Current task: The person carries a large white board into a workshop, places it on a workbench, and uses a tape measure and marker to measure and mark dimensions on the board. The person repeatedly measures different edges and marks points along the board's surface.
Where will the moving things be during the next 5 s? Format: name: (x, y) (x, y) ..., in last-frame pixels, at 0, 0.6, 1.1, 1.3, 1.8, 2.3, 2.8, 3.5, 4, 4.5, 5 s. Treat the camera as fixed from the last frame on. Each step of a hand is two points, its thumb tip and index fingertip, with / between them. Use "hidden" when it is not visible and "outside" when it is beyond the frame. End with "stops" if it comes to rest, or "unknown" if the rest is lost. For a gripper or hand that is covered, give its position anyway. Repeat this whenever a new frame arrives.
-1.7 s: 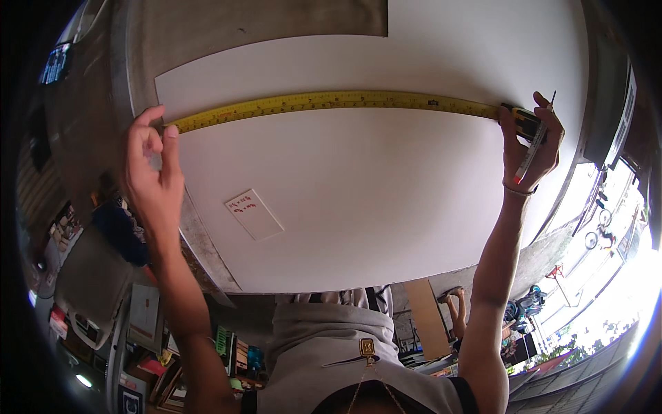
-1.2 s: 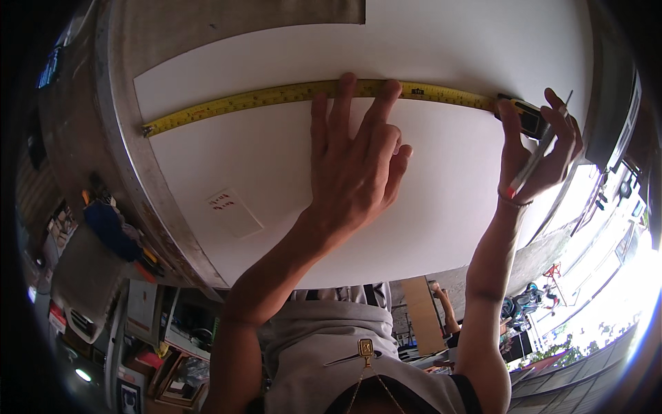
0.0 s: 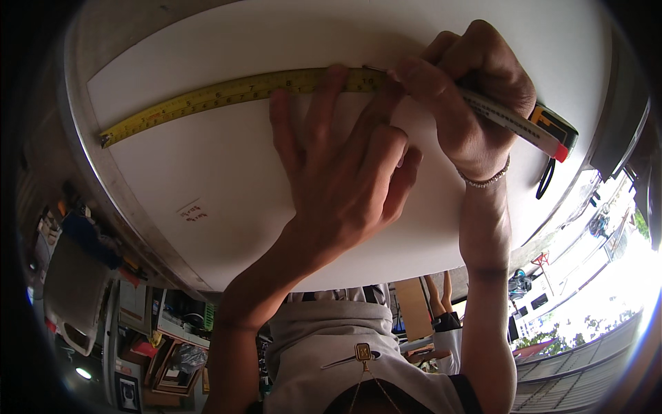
yellow and black tape measure: (553, 127) (553, 127) (553, 127) (553, 127) (565, 148) (524, 246) (428, 270) (425, 266) (425, 265) (381, 294) (304, 304)
white marker with red end: (488, 110) (489, 113) (488, 114) (499, 100) (577, 180) (551, 217) (452, 264) (444, 261) (443, 259) (399, 296) (341, 325)
small translucent marker cap: hidden hidden hidden hidden hidden hidden (202, 265) (207, 265) (207, 269) (277, 305) hidden
left hand: (401, 149)/(386, 146) (406, 151)/(392, 142) (407, 151)/(390, 144) (408, 150)/(386, 151) (117, 122)/(107, 157) (113, 199)/(112, 212) (203, 244)/(202, 256) (210, 241)/(208, 257) (208, 243)/(208, 260) (283, 286)/(279, 297) (312, 331)/(292, 288)
right hand: (411, 67)/(441, 88) (412, 70)/(437, 92) (415, 72)/(436, 94) (492, 49)/(470, 56) (545, 127)/(579, 122) (525, 170)/(572, 176) (430, 235)/(458, 244) (420, 231)/(452, 239) (422, 231)/(449, 240) (366, 277)/(402, 278) (310, 334)/(338, 305)

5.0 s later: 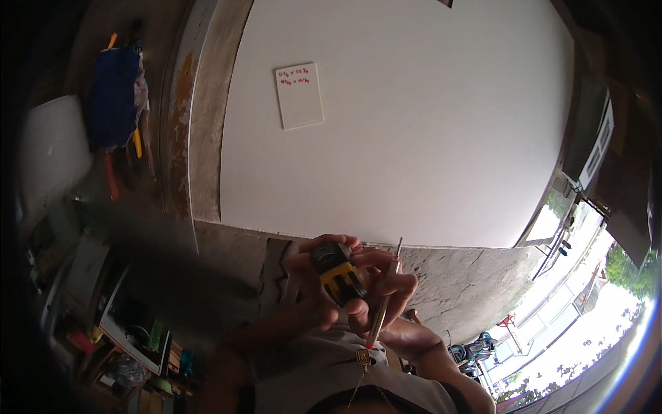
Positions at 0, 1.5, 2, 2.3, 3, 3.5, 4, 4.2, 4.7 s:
yellow and black tape measure: (338, 273) (332, 271) (344, 259) (349, 263) (351, 265) (348, 256) (354, 261) stops
white marker with red end: (383, 302) (473, 14) (472, 6) (473, 7) (473, 4) (484, 17) (427, 192) (421, 189) (417, 196)
left hand: (346, 310)/(322, 255) (335, 262)/(319, 270) (354, 248)/(337, 263) (351, 239)/(334, 263) (357, 242)/(339, 264) (355, 239)/(339, 261) (357, 242)/(344, 264) stops
right hand: (340, 317)/(379, 278) outside outside outside outside outside (401, 203)/(399, 202) (391, 202)/(398, 200) (388, 208)/(399, 205)

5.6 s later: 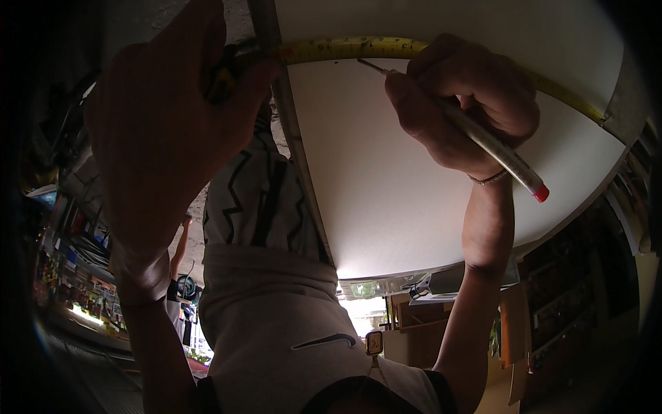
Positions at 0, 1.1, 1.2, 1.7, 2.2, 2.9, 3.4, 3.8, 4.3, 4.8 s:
yellow and black tape measure: (230, 70) (231, 70) (231, 70) (229, 70) (232, 69) outside hidden hidden hidden hidden
white marker with red end: (471, 128) (466, 124) (468, 123) (466, 121) (488, 108) (507, 72) hidden hidden hidden hidden
left hand: (261, 61)/(203, 64) (258, 61)/(203, 63) (258, 63)/(204, 62) (257, 62)/(204, 60) (265, 55)/(217, 57) (237, 12)/(199, 2) unknown
right hand: (389, 76)/(423, 97) (393, 71)/(421, 97) (393, 71)/(421, 97) (387, 71)/(418, 95) (453, 73)/(432, 58) (382, 42)/(419, 1) unknown

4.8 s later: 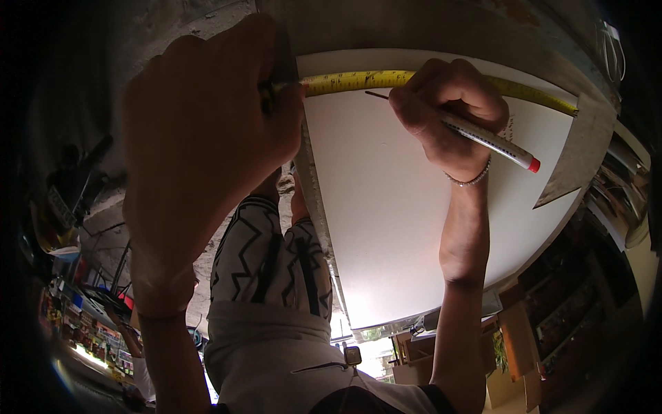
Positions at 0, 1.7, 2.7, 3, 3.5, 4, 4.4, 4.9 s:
yellow and black tape measure: (268, 96) (276, 112) (536, 16) stops
white marker with red end: (468, 128) (512, 249) (460, 309) (506, 318) (431, 363) outside outside (544, 66)
small translucent marker cap: hidden hidden hidden (511, 208) (439, 306) outside hidden hidden
left hand: (294, 85)/(256, 78) (330, 104)/(261, 87) (534, 86)/(546, 63) (488, 223)/(519, 219) (417, 310)/(455, 310) outside unknown
right hand: (396, 94)/(422, 108) (503, 231)/(505, 222) (478, 314)/(459, 296) (522, 328)/(494, 306) (454, 365)/(422, 348) outside outside (283, 345)/(305, 351)

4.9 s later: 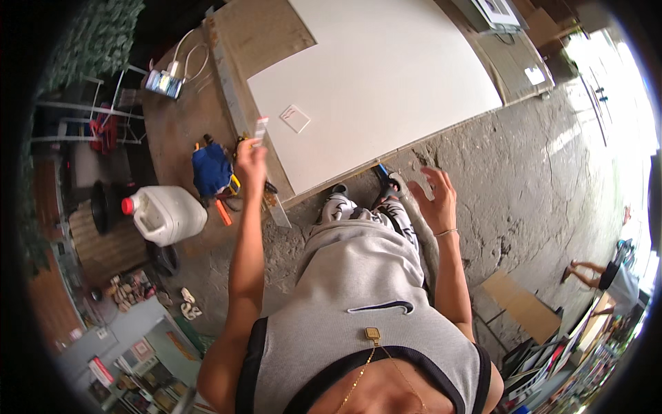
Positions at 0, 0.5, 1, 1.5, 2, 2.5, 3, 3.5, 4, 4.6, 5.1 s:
white marker with red end: (258, 136) hidden hidden hidden hidden hidden hidden hidden hidden hidden (231, 140)
rectangular plywood panel: hidden (532, 35) (532, 35) (532, 35) (532, 35) (532, 35) (527, 38) (540, 52) (555, 95) (539, 146) (503, 182)
left hand: (264, 147)/(261, 142) (283, 126)/(265, 125) (530, 198)/(522, 190) (579, 139)/(575, 133) (559, 99)/(553, 96) (554, 119)/(550, 126) (564, 140)/(561, 143) (556, 174)/(554, 174) (517, 204)/(512, 205) (481, 262)/(479, 261) (349, 285)/(348, 283)
right hand: (413, 185)/(425, 171) (458, 236)/(457, 237) (546, 199)/(543, 200) (541, 218)/(539, 221) (571, 75)/(570, 77) (543, 25)/(543, 22) (543, 32)/(543, 30) (551, 63)/(552, 63) (555, 90)/(555, 93) (543, 141)/(541, 142) (516, 183)/(511, 183)

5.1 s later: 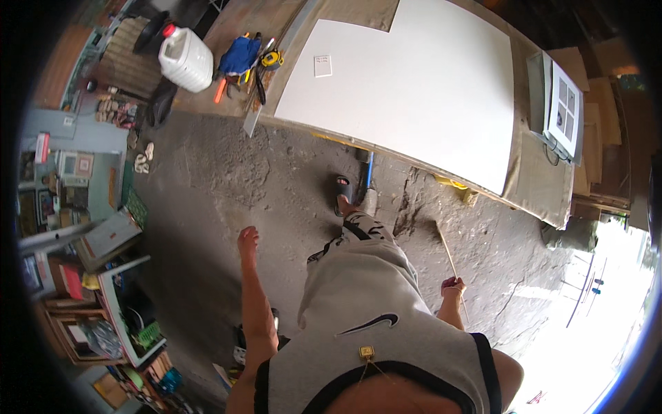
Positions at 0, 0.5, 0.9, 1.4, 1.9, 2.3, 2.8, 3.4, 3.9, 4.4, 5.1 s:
rectangular plywood panel: (452, 269) (412, 246) (366, 229) (377, 221) (382, 220) (385, 223) (385, 224) (388, 223) (376, 204) (362, 188) (362, 188)
left hand: (255, 230)/(256, 229) (282, 176)/(280, 175) (280, 123)/(276, 120) (300, 103)/(296, 92) (301, 95)/(296, 85) (330, 90)/(328, 80) (334, 95)/(335, 85) (295, 97)/(292, 85) (298, 101)/(294, 90) (272, 76)/(263, 62) (274, 66)/(269, 56)
right hand: (462, 279)/(458, 276) (419, 264)/(414, 255) (352, 239)/(346, 234) (371, 225)/(362, 218) (379, 212)/(373, 205) (384, 210)/(374, 202) (384, 210)/(373, 202) (378, 218)/(374, 214) (376, 213)/(363, 201) (473, 240)/(469, 219) (488, 349)/(491, 331)

